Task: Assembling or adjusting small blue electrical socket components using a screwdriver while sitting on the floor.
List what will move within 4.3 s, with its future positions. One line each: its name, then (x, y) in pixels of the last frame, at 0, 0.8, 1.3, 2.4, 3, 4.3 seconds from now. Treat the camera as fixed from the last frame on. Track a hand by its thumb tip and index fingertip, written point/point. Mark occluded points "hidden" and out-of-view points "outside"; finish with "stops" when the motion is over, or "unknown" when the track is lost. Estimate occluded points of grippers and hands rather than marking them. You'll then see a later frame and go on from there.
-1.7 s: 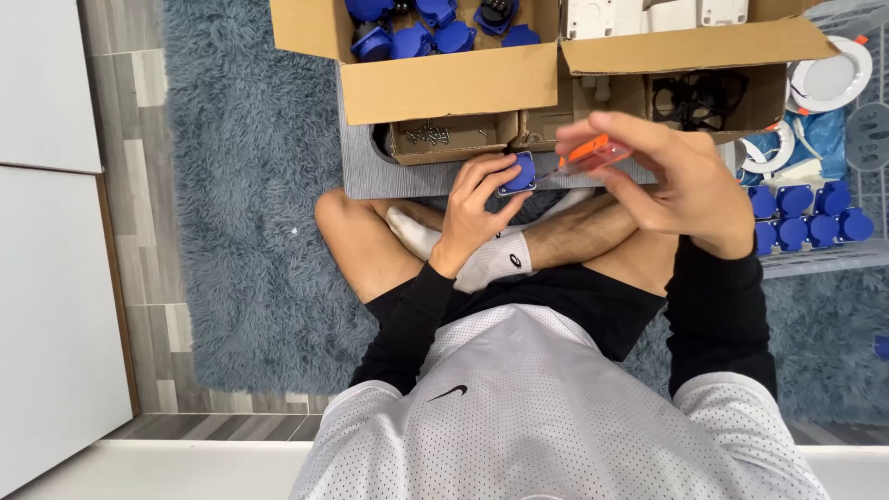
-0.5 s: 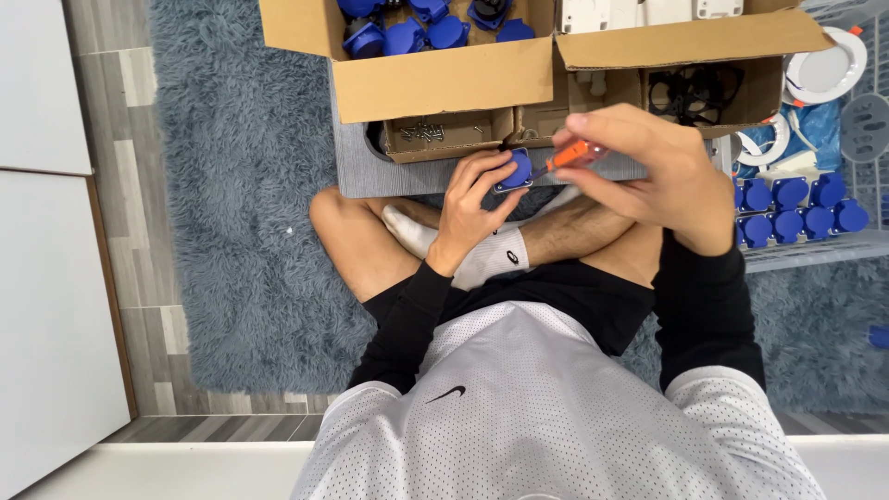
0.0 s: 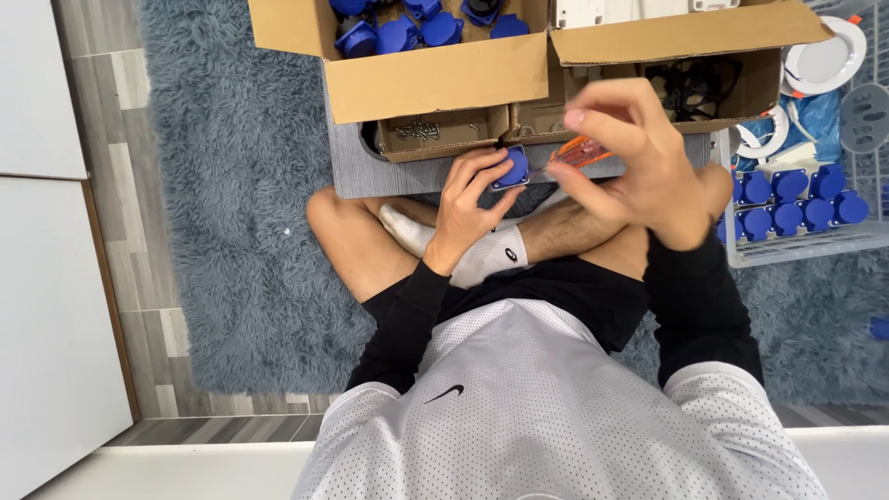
right hand: (551, 163)/(567, 116) (534, 156)/(583, 109) (593, 171)/(584, 89) (588, 173)/(568, 109) (522, 146)/(586, 106) (570, 161)/(575, 107)

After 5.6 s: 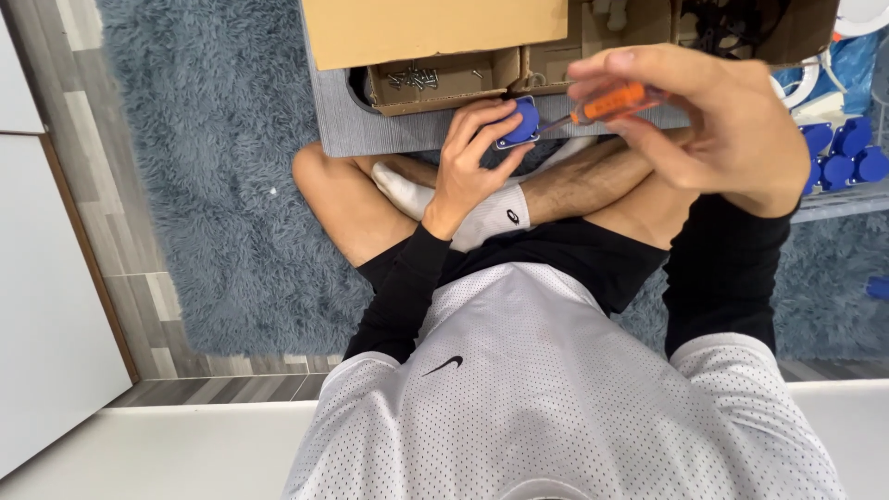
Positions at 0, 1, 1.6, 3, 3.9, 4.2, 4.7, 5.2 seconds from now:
right hand: (615, 126)/(610, 60) (588, 136)/(603, 70) (621, 139)/(606, 70) (565, 111)/(600, 52) (557, 106)/(599, 43) (588, 122)/(607, 31) (562, 119)/(630, 31) (605, 127)/(617, 42)

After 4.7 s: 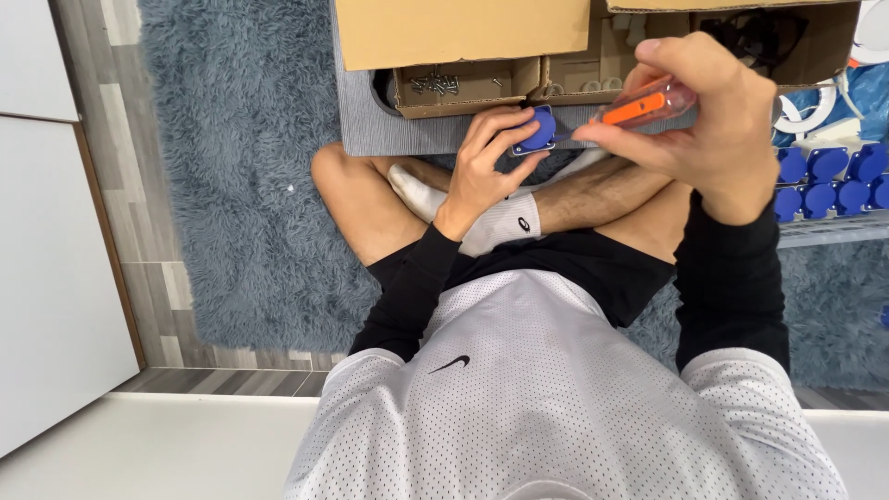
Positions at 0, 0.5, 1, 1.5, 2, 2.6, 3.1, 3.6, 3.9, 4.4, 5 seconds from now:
orange-handled screwdriver: (615, 117) (614, 116) (609, 123) (602, 123) (610, 116) (620, 87) (555, 84) (617, 96) (648, 107) (661, 117) (656, 132)
small metal screw: hidden hidden hidden hidden hidden hidden hidden (493, 79) (508, 88) (508, 102) (502, 133)
left hand: (544, 156)/(539, 127) (543, 155)/(538, 127) (543, 157)/(537, 128) (544, 156)/(538, 127) (544, 157)/(540, 129) (549, 156)/(540, 128) (567, 155)/(525, 111) (548, 157)/(542, 115) (524, 163)/(537, 128) (499, 150)/(491, 116) (500, 146)/(505, 122)
right hand: (582, 129)/(654, 47) (624, 138)/(643, 55) (553, 124)/(632, 65) (592, 140)/(631, 71) (588, 113)/(656, 45) (645, 86)/(734, 60) (552, 96)/(597, 78) (653, 102)/(711, 93) (695, 108)/(751, 96) (732, 119)/(786, 106) (728, 134)/(781, 112)

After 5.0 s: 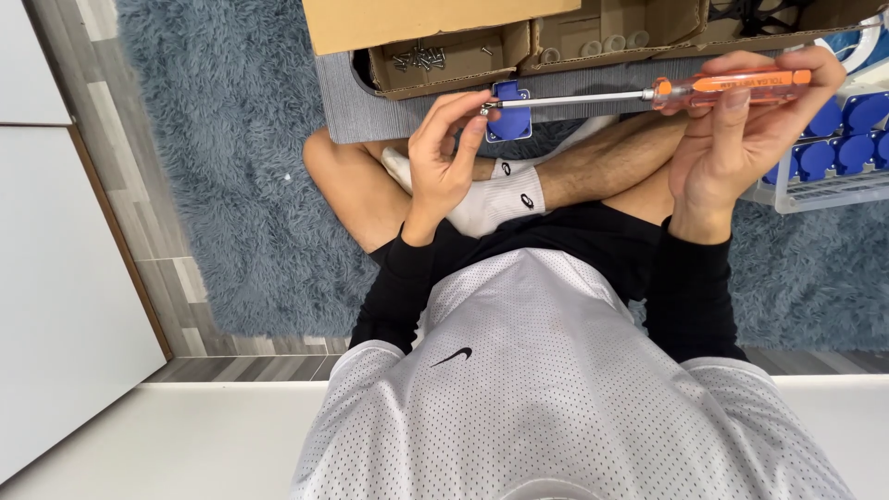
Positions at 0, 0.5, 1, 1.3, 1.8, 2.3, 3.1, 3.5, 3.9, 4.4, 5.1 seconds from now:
orange-handled screwdriver: (656, 93) (659, 99) (664, 102) (668, 101) (690, 95) (686, 85) (640, 86) (618, 87) (621, 86) (599, 94) (602, 94)
small metal screw: (486, 108) (490, 116) (496, 119) (498, 123) (532, 126) (537, 118) (534, 122) (532, 121) hidden hidden hidden
left hand: (486, 123)/(488, 96) (487, 125)/(488, 110) (489, 129)/(491, 117) (494, 137)/(496, 127) (514, 144)/(497, 99) (504, 148)/(499, 93) (522, 145)/(485, 92) stops
right hand: (736, 89)/(798, 60) (740, 89)/(803, 57) (743, 88)/(809, 61) (750, 86)/(814, 60) (746, 92)/(879, 29) (732, 77)/outside (652, 89)/(747, 8) (613, 109)/(676, 11) (583, 77)/(671, 8) (617, 117)/(630, 37) (639, 103)/(636, 24)

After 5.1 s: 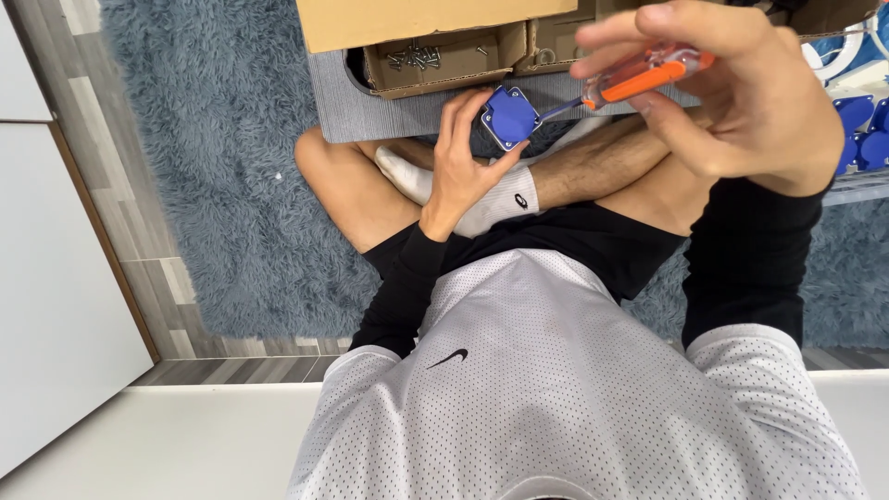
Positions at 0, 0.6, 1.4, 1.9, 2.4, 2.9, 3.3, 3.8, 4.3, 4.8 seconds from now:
orange-handled screwdriver: (608, 90) (607, 89) (590, 93) (592, 99) (599, 95) (598, 99) (600, 92) (595, 105) stops
right hand: (644, 100)/(646, 18) (558, 88)/(639, 12) (570, 100)/(608, 29) (609, 118)/(606, 40) (556, 85)/(628, 30) (642, 102)/(622, 49) (577, 94)/(628, 25) (640, 118)/(602, 72) (564, 123)/(609, 50) (592, 125)/(614, 64)

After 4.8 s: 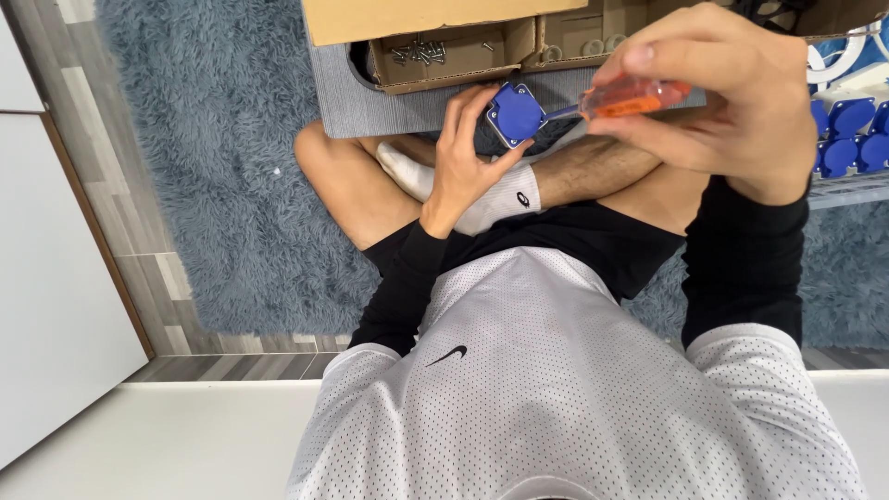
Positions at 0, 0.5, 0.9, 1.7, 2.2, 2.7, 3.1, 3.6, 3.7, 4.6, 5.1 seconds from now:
right hand: (596, 123)/(620, 61) (639, 125)/(618, 67) (578, 105)/(627, 44) (613, 127)/(631, 53) (619, 120)/(617, 54) (567, 94)/(624, 39) (628, 113)/(617, 59) (575, 100)/(612, 58) (560, 94)/(618, 48) (584, 105)/(621, 37) (640, 123)/(619, 62)

